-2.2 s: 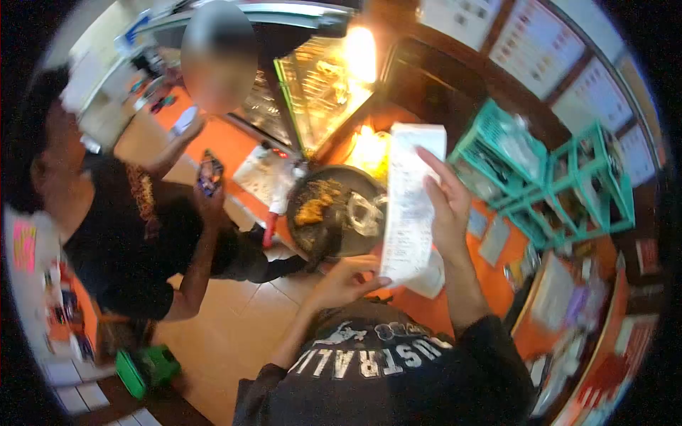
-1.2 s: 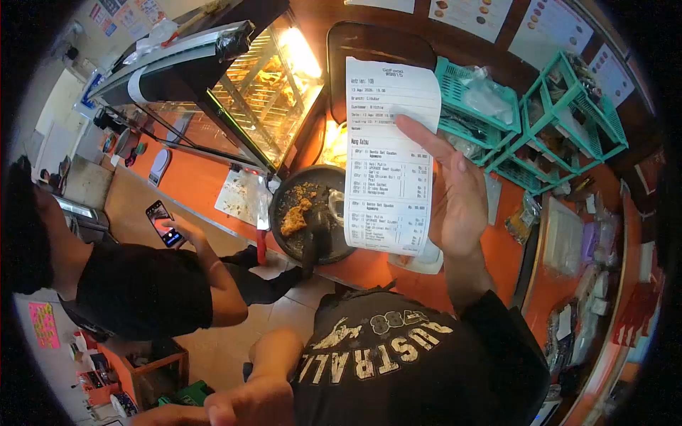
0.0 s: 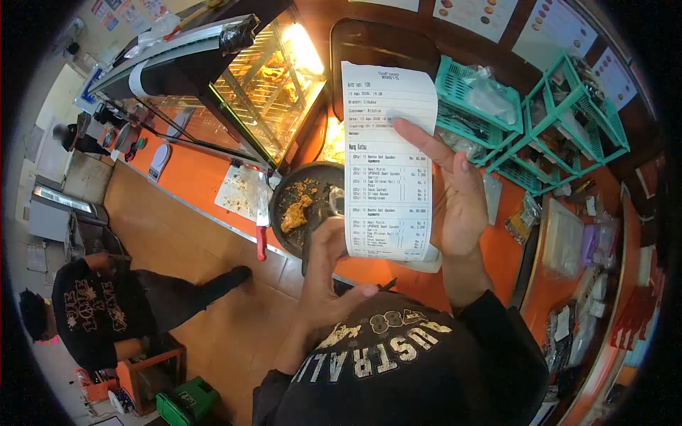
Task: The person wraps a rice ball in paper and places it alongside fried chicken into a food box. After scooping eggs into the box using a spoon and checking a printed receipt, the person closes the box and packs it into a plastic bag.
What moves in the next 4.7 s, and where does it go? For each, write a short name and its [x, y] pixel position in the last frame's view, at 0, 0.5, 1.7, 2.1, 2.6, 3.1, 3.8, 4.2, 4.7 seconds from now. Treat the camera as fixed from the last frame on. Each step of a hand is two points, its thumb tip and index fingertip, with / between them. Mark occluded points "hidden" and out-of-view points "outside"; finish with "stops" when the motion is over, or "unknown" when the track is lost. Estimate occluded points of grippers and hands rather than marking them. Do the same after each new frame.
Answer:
long printed receipt: [388, 162] [392, 171] [424, 162] [423, 161] [407, 159] [410, 156] [322, 157] [223, 158] [193, 132]
left hand: [378, 285]/[359, 228] [380, 275]/[381, 259] [391, 279]/[394, 263] [385, 278]/[387, 266] [374, 277]/[377, 261] [375, 276]/[373, 272] [345, 272]/[343, 265] [277, 245]/[281, 239] [230, 212]/[234, 212]
right hand: [468, 150]/[399, 126] [461, 139]/[401, 117] [456, 141]/[444, 104] [460, 131]/[450, 95] [443, 109]/[437, 77] [446, 91]/[443, 59] [341, 60]/[334, 34] [210, 47]/[208, 34] [192, 42]/[195, 35]

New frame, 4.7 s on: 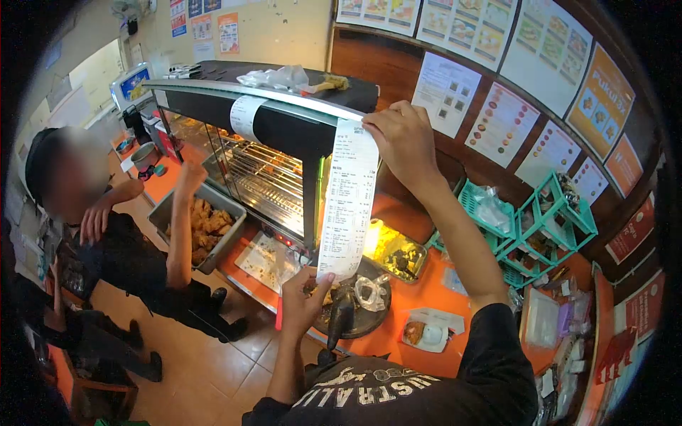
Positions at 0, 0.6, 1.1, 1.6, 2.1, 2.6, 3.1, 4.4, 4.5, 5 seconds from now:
long printed receipt: [348, 200] [312, 193] [313, 193] [318, 169] stops
black serving spoon: [404, 261] [404, 261] [404, 261] [404, 261] [404, 261] [417, 256] [394, 261] [402, 265] [401, 265] [442, 254]
left hand: [330, 276]/[328, 277] [277, 259]/[280, 256] [301, 233]/[306, 233] [314, 250]/[325, 250] [375, 322]/[378, 326] [406, 331]/[398, 331] [403, 329]/[395, 327] [399, 328]/[394, 328] [399, 327]/[395, 327] [410, 324]/[411, 323]
right hand: [370, 127]/[372, 122] [339, 135]/[358, 129] [296, 157]/[334, 132] [391, 184]/[407, 180] [410, 273]/[410, 270] [418, 271]/[419, 272] [397, 273]/[398, 274] [403, 268]/[400, 271] [401, 268]/[400, 271] [443, 261]/[440, 267]

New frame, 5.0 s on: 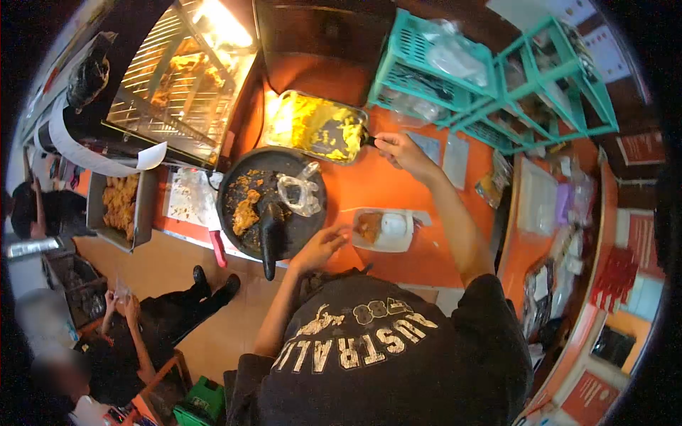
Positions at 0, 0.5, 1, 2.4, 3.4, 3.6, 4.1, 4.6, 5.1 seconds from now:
black serving spoon: [367, 138] [417, 251] [401, 243] [401, 242] [331, 115] [342, 122] [349, 128] [334, 155] [339, 139]
left hand: [347, 238]/[352, 230] [351, 236]/[353, 216] [350, 240]/[353, 219] [347, 241]/[345, 216] [344, 224]/[351, 221] [347, 239]/[348, 221] [348, 238]/[348, 217] stops
right hand: [377, 142]/[374, 152] [421, 252]/[415, 254] [403, 243]/[399, 242] [410, 258]/[406, 246] [346, 124]/[348, 124] [353, 135]/[355, 136] [359, 142]/[361, 144] [346, 157]/[348, 157] [345, 143]/[343, 147]

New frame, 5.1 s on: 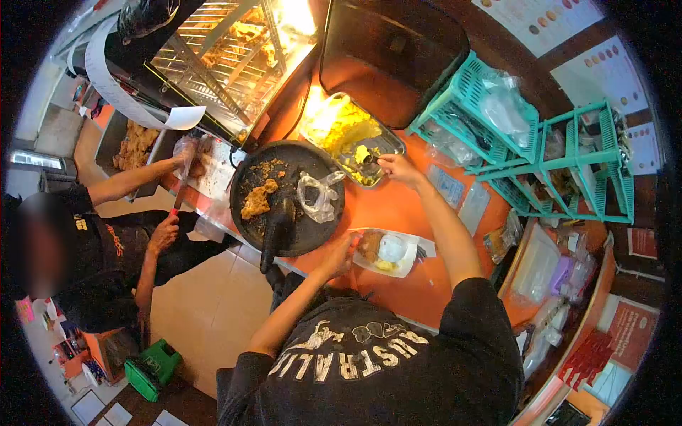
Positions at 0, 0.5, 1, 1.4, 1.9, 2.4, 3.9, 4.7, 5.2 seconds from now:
black serving spoon: [373, 157] [422, 227] [396, 264] [402, 270] [433, 254] [353, 164] [377, 163] [399, 269] [428, 268]
right hand: [377, 162]/[374, 165] [437, 236]/[428, 239] [406, 284]/[404, 276] [414, 292]/[410, 281] [444, 265]/[435, 263] [365, 169]/[367, 169] [384, 163]/[381, 166] [410, 288]/[408, 278] [439, 279]/[434, 277]

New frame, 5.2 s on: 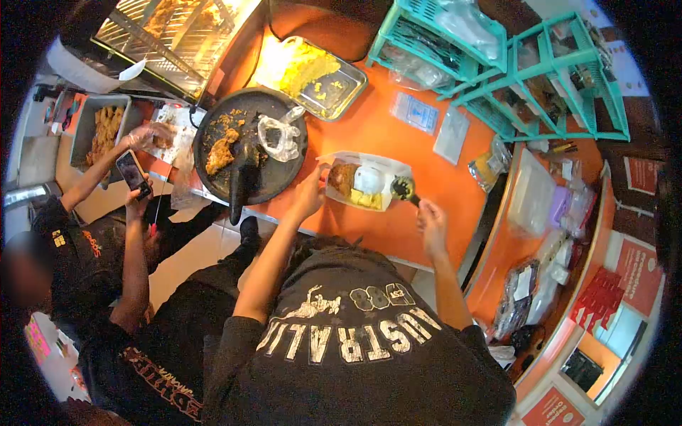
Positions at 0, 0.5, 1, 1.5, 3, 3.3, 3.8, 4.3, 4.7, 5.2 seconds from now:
black serving spoon: [409, 195] [329, 94] [322, 88] stops
white paper food box: [360, 182] [360, 179] [356, 199] [401, 212] [450, 207] stops
short printed receipt: hidden hidden hidden hidden [595, 209] [590, 206] [541, 206] [493, 193] [482, 194] [479, 204]
left hand: [323, 190]/[325, 164] [323, 191]/[326, 165] [332, 194]/[335, 182] [339, 228]/[344, 230] [582, 228]/[590, 196] [591, 216]/[590, 188] [533, 209]/[538, 201] [489, 203]/[492, 190] [481, 199]/[479, 198] [475, 210]/[477, 207]
right hand: [421, 203]/[416, 202] [338, 95]/[333, 103] [383, 213]/[391, 193] [440, 212]/[447, 199] [503, 209]/[503, 199] [527, 203]/[523, 200] [532, 185]/[535, 175] [478, 106]/[482, 98] [491, 119]/[494, 112] [582, 96]/[589, 88]

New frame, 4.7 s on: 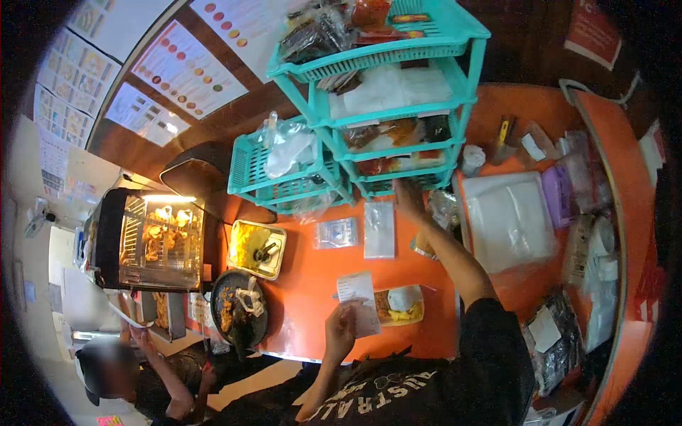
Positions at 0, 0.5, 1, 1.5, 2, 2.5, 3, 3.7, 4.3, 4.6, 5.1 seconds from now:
short printed receipt: [358, 302] [357, 313] [329, 327] [343, 309] [339, 317] [336, 321] [332, 321] [340, 319] [343, 319] [330, 323] [331, 322]
small sauce sachet: hidden hidden hidden [405, 323] [394, 321] [412, 297] [411, 292] [438, 280] [414, 322] [413, 314] [410, 303]
left hand: [353, 310]/[360, 307] [351, 322]/[357, 317] [326, 335]/[335, 329] [337, 317]/[338, 303] [335, 325]/[333, 311] [333, 331]/[332, 317] [331, 331]/[328, 318] [337, 327]/[336, 314] [341, 326]/[340, 313] [329, 332]/[325, 318] [329, 331]/[325, 316]
right hand: [396, 189]/[395, 180] [395, 86]/[401, 57] [412, 63]/[415, 52] [416, 315]/[416, 303] [396, 318]/[404, 316] [403, 296]/[409, 293] [406, 293]/[408, 286] [434, 286]/[452, 275] [419, 304]/[419, 299] [398, 294]/[398, 287] [417, 300]/[427, 292]

